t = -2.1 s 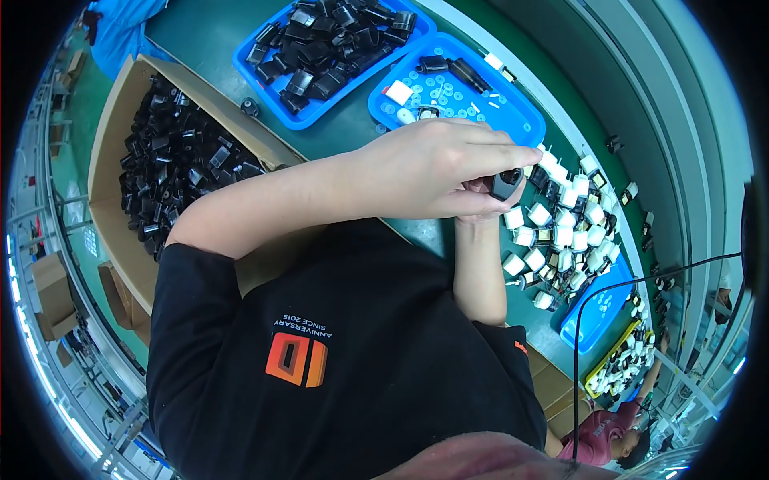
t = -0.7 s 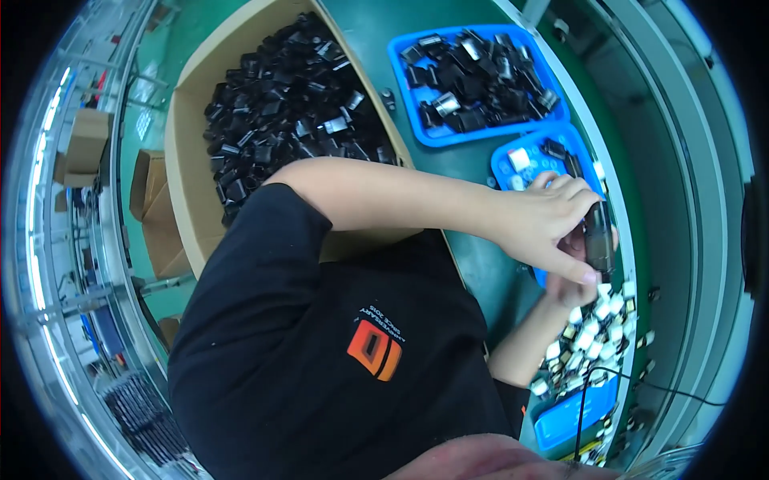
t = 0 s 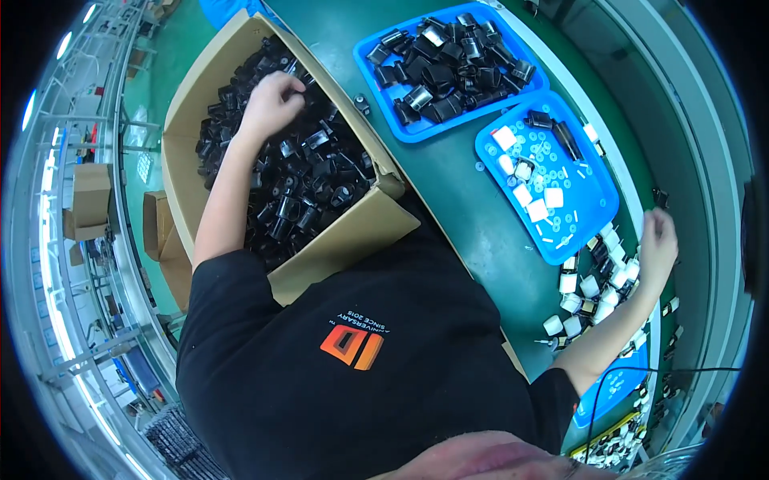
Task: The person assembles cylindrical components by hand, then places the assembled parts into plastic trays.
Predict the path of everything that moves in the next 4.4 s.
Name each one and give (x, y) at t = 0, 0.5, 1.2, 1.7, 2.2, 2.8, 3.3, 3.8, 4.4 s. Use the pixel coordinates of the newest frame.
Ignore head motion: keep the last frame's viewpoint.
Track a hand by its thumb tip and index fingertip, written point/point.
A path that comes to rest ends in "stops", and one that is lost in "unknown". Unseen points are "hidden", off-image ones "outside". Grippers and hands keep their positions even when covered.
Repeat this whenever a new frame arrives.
dark translucent plastic shell: hidden hidden (532, 153) (543, 196) (542, 200) (558, 209) (578, 250) stops
white cartridge core with black base: hidden (608, 241) (609, 244) (604, 245) (579, 226) (576, 219) hidden hidden hidden
left hand: (298, 99)/(299, 88) (281, 99)/(280, 78) (512, 171)/(565, 129) (534, 217)/(573, 185) (531, 213)/(561, 188) (548, 240)/(584, 200) (569, 269)/(613, 234) (561, 273)/(611, 239) (556, 268)/(606, 239)
right hand: (645, 213)/(654, 207) (599, 241)/(614, 241) (604, 247)/(620, 239) (614, 258)/(613, 227) (565, 225)/(578, 208) (571, 226)/(581, 200) (581, 239)/(570, 205) (587, 245)/(573, 203) (598, 263)/(587, 208)

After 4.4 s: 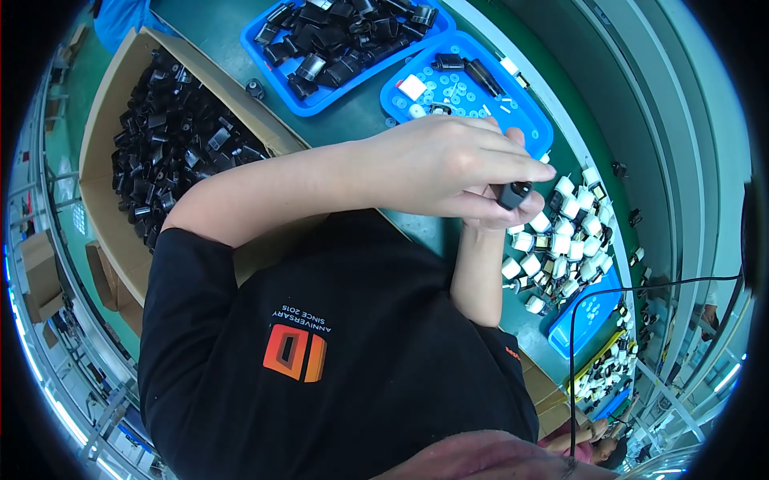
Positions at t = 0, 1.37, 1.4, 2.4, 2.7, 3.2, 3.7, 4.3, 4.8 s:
dark translucent plastic shell: hidden hidden hidden (413, 100) (429, 98) (455, 99) (465, 137) (471, 145) (468, 144)
white cartridge core with black base: hidden hidden hidden (537, 162) (538, 159) (551, 161) (521, 175) (508, 172) (505, 165)
left hand: (496, 214)/(547, 173) (196, 133)/(195, 114) (196, 135)/(195, 116) (413, 110)/(426, 74) (433, 119)/(446, 79) (444, 114)/(464, 81) (457, 161)/(490, 128) (464, 167)/(494, 135) (461, 165)/(488, 137)
right hand: (543, 199)/(517, 142) (589, 108)/(603, 101) (586, 108)/(596, 102) (535, 166)/(551, 160) (534, 167)/(549, 162) (549, 161)/(570, 158) (509, 187)/(529, 168) (497, 175)/(509, 154) (484, 172)/(489, 146)

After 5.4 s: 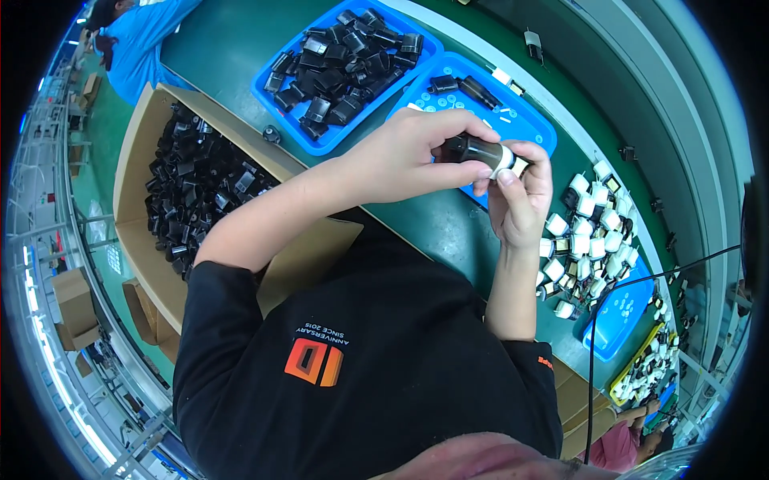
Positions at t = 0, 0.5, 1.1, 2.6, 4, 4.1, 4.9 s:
dark translucent plastic shell: (478, 154) (518, 195) (524, 199) (527, 168) (587, 78) (586, 79) hidden
white cartridge core with black base: (512, 164) hidden hidden (505, 132) hidden hidden hidden
left hand: (482, 175)/(494, 143) (509, 225)/(545, 176) (506, 220)/(540, 175) (496, 202)/(512, 104) (181, 113)/(189, 107) (186, 139)/(193, 132) (293, 188)/(295, 134)
right hand: (506, 174)/(509, 145) (522, 185)/(511, 156) (540, 171)/(513, 162) (521, 198)/(517, 127) (595, 91)/(609, 82) (583, 84)/(594, 77) (517, 162)/(500, 132)

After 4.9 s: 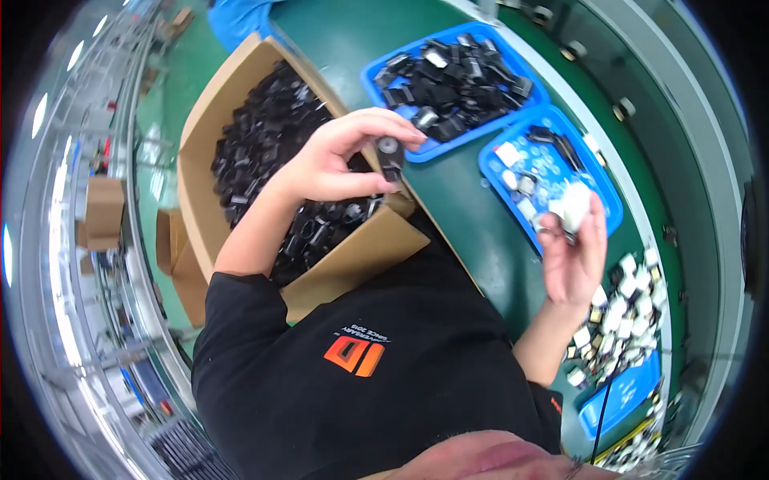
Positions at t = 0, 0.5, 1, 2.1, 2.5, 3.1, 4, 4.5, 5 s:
dark translucent plastic shell: (389, 156) (534, 227) (534, 217) (553, 226) (562, 238) (558, 227) (645, 143) hidden hidden
white cartridge core with black base: (572, 209) (571, 251) (563, 242) (548, 192) (555, 198) (554, 188) hidden hidden hidden
dark translucent plastic shell: hidden hidden hidden hidden hidden hidden (334, 187) (351, 158) (519, 190)
white cartridge core with black base: hidden hidden hidden hidden hidden hidden hidden (603, 205) (550, 236)
left hand: (391, 185)/(413, 137) (522, 247)/(560, 217) (525, 241)/(559, 207) (527, 253)/(575, 186) (533, 285)/(560, 180) (526, 260)/(557, 157) (334, 199)/(338, 179) (346, 171)/(352, 146) (506, 222)/(539, 182)
right hand: (587, 226)/(580, 195) (559, 252)/(576, 235) (551, 241)/(568, 229) (535, 247)/(565, 193) (548, 265)/(571, 200) (549, 246)/(590, 181) (640, 146)/(653, 148) (611, 220)/(616, 186) (543, 249)/(560, 221)

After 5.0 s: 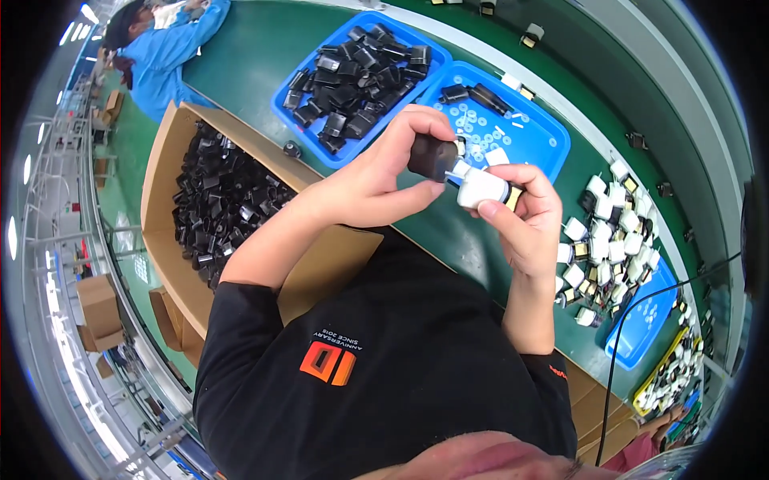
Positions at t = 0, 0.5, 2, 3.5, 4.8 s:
dark translucent plastic shell: (433, 157) (449, 167) (474, 177) (521, 181) hidden
white cartridge core with black base: (488, 191) (497, 179) (502, 180) (491, 146) hidden
left hand: (433, 194)/(449, 142) (450, 187)/(469, 151) (472, 209)/(494, 156) (497, 218)/(505, 112) (242, 170)/(250, 163)
right hand: (484, 207)/(493, 172) (481, 185)/(494, 163) (496, 191)/(501, 167) (512, 214)/(512, 141) (617, 92)/(627, 87)

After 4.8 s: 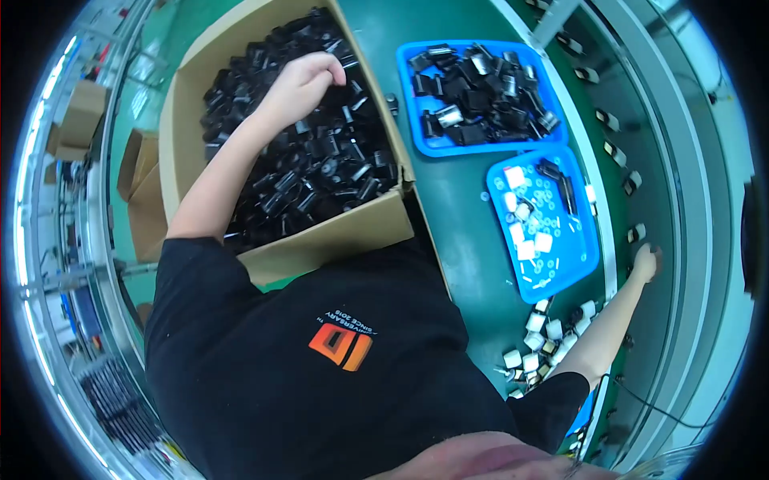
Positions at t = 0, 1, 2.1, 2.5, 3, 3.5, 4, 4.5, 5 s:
dark translucent plastic shell: hidden hidden (356, 129) (479, 199) (531, 241) (531, 244) (552, 300) stops
white cartridge core with black base: hidden (581, 257) (555, 252) (529, 260) (556, 268) (549, 266) hidden hidden hidden
left hand: (332, 86)/(342, 85) (330, 147)/(350, 127) (358, 146)/(339, 132) (481, 206)/(502, 200) (514, 254)/(557, 236) (514, 259)/(548, 240) (548, 315)/(581, 297) (546, 315)/(586, 297) (543, 317)/(587, 300)
right hand: (638, 243)/(648, 244) (577, 273)/(594, 259) (553, 268)/(567, 254) (526, 269)/(544, 250) (545, 265)/(564, 260) (538, 260)/(553, 249) (566, 285)/(555, 266) (570, 286)/(559, 265) (569, 301)/(564, 273)

